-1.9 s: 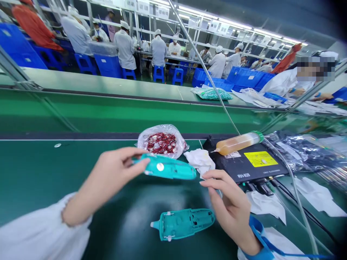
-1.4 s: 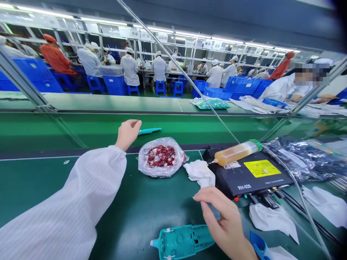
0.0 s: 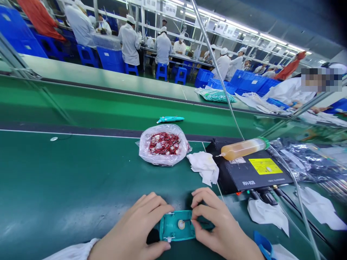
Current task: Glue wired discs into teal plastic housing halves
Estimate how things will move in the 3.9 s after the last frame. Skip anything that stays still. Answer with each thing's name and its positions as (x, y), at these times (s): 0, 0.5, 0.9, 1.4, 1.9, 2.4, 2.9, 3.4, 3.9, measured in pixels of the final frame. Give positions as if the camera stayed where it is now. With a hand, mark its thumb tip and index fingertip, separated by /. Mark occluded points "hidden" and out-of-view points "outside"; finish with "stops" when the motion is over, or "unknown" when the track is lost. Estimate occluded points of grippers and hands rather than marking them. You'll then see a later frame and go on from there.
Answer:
right hand: (198, 218)/(195, 225) (197, 217)/(193, 224) (196, 218)/(191, 222) (194, 224)/(184, 230) (194, 224)/(184, 230) (192, 225)/(183, 230) (191, 225)/(184, 231) (201, 215)/(191, 219) (192, 225)/(185, 231)

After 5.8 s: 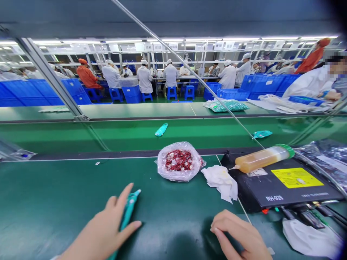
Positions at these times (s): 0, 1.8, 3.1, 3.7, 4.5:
teal plastic housing half: (127, 215) (200, 235) (203, 244) stops
amber glue syringe with green cap: (263, 158) (293, 158) (224, 198) (222, 200) (215, 206)
left hand: (133, 213)/(130, 186) (191, 256)/(192, 233) outside/(193, 239) outside/(193, 238) outside/(195, 240)
right hand: (218, 227)/(217, 241) (309, 144)/(285, 149) (222, 206)/(217, 188) (220, 208)/(217, 189) (215, 227)/(209, 200)

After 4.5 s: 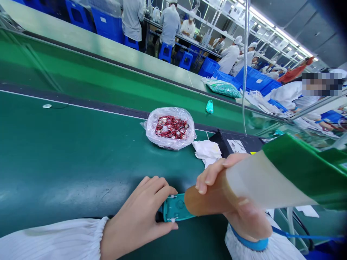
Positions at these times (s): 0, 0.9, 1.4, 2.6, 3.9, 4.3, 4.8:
teal plastic housing half: (182, 207) (183, 206) (182, 205) (182, 205) (185, 204) (185, 200) (188, 202)
amber glue syringe with green cap: (252, 181) (239, 192) (242, 198) (238, 190) (253, 171) (283, 165) (259, 142)
left hand: (175, 224)/(177, 202) (176, 226)/(177, 201) (176, 226)/(176, 200) (176, 224)/(177, 201) (174, 219)/(177, 198) (174, 215)/(176, 197) (175, 194)/(177, 170)
right hand: (243, 202)/(231, 171) (236, 204)/(227, 173) (239, 209)/(230, 176) (246, 197)/(228, 167) (247, 176)/(237, 159) (307, 153)/(274, 148) (266, 132)/(270, 135)

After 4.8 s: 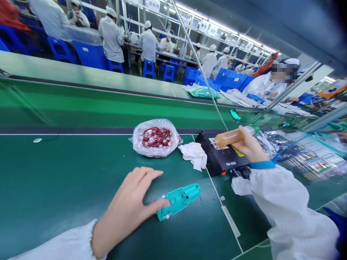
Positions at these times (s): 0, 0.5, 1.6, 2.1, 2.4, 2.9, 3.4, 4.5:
left hand: (165, 197)/(163, 175) (156, 137)/(154, 136) (151, 132)/(153, 129) (148, 122)/(154, 123) (170, 188)/(186, 181) (169, 223)/(174, 195) (161, 217)/(172, 195) (162, 217)/(174, 198)

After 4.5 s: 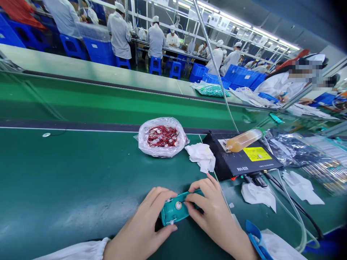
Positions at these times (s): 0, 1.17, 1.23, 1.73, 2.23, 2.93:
teal plastic housing half: (181, 206) (179, 207) (180, 206) (181, 205) (176, 196) (178, 197)
small silver disc with wires: (178, 206) (177, 206) (177, 206) (177, 205) (173, 197) (174, 198)
white wiping cloth: (259, 195) (259, 195) (259, 195) (259, 195) (250, 190) (249, 194)
left hand: (166, 222)/(179, 203) (166, 221)/(178, 201) (165, 220)/(178, 199) (164, 216)/(176, 197) (165, 205)/(168, 189) (162, 210)/(169, 192)
right hand: (190, 197)/(186, 202) (187, 212)/(179, 210) (189, 211)/(180, 211) (212, 177)/(209, 174) (254, 190)/(257, 198) (252, 198)/(250, 189)

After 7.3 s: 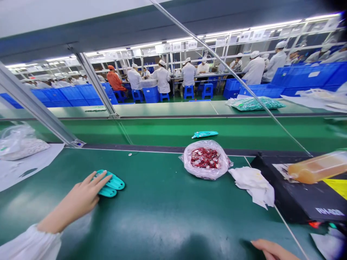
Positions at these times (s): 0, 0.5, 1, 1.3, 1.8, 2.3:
teal plastic housing half: (111, 181) (232, 219) (238, 219) stops
teal plastic housing half: (105, 190) (233, 233) (234, 245) (253, 252) stops
amber glue syringe with green cap: (323, 166) (323, 166) (323, 161) outside (299, 197) (286, 196)
left hand: (92, 186)/(110, 178) (209, 227)/(229, 220) (215, 248)/(224, 236) outside/(244, 241) outside/(246, 241) outside/(246, 241)

